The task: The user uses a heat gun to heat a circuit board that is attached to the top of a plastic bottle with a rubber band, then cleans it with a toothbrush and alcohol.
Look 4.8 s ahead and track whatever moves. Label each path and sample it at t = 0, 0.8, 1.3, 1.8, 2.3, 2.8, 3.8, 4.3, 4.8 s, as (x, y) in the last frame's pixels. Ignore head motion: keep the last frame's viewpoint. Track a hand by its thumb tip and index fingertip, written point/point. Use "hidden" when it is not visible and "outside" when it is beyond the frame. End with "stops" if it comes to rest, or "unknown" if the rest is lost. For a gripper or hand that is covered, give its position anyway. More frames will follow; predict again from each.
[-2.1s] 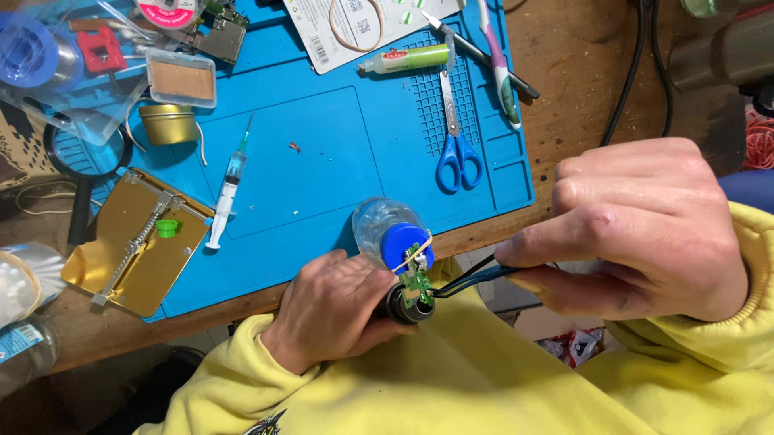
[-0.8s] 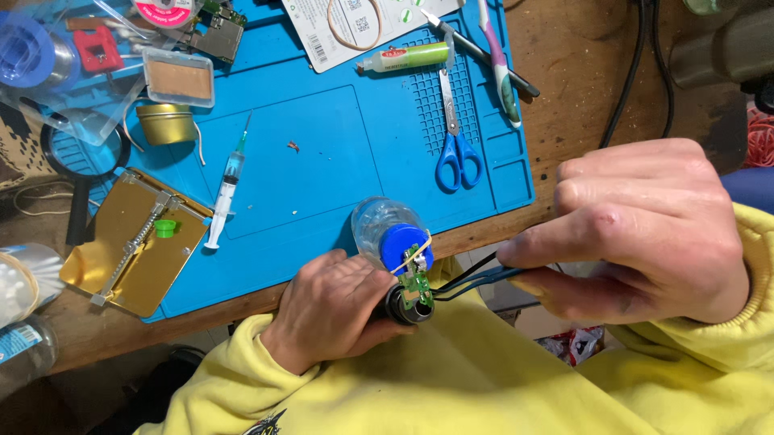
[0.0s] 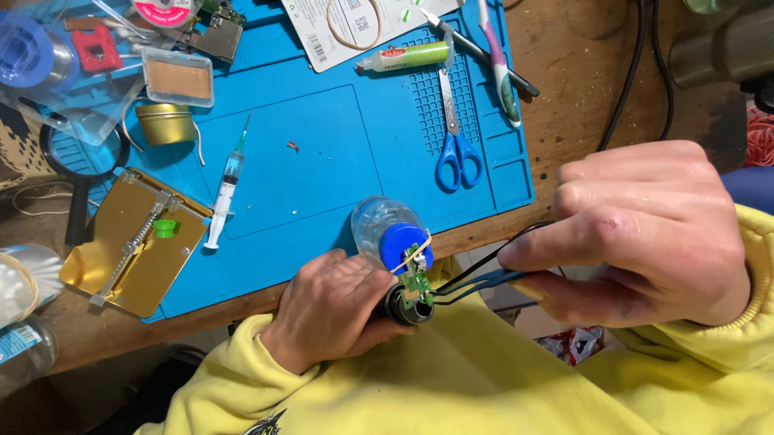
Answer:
black curved tweezers: (510, 268) (511, 266) (662, 213) (634, 257) (563, 308) (560, 305) (557, 315) stops
right hand: (522, 284)/(512, 252) (525, 282)/(511, 246) (625, 229)/(647, 186) (639, 274)/(653, 242) (571, 313)/(558, 290) (574, 313)/(550, 294) (561, 323)/(549, 303) (568, 332)/(548, 309) (571, 327)/(547, 307)

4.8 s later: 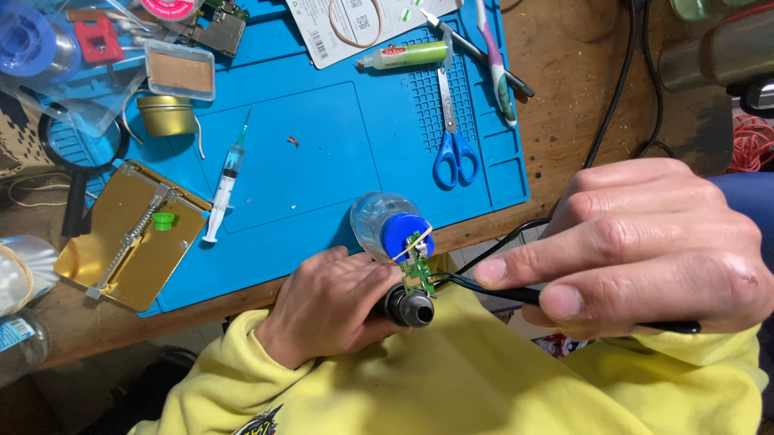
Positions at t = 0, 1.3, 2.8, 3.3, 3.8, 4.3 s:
right hand: (566, 313)/(543, 293) (560, 312)/(541, 299) (549, 324)/(535, 302) (544, 328)/(541, 308) (549, 325)/(535, 307) (548, 326)/(534, 308)

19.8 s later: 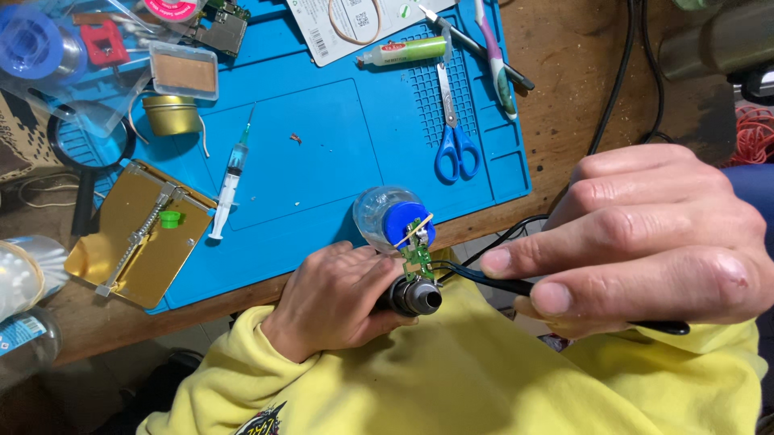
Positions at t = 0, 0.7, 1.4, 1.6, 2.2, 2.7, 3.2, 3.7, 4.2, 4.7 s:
right hand: (544, 325)/(534, 292) (542, 320)/(534, 290) (541, 321)/(533, 290) (540, 320)/(532, 289) (559, 318)/(546, 281) (568, 312)/(543, 279) (559, 302)/(533, 280) (570, 306)/(538, 279) (567, 311)/(537, 282) (544, 308)/(534, 276)

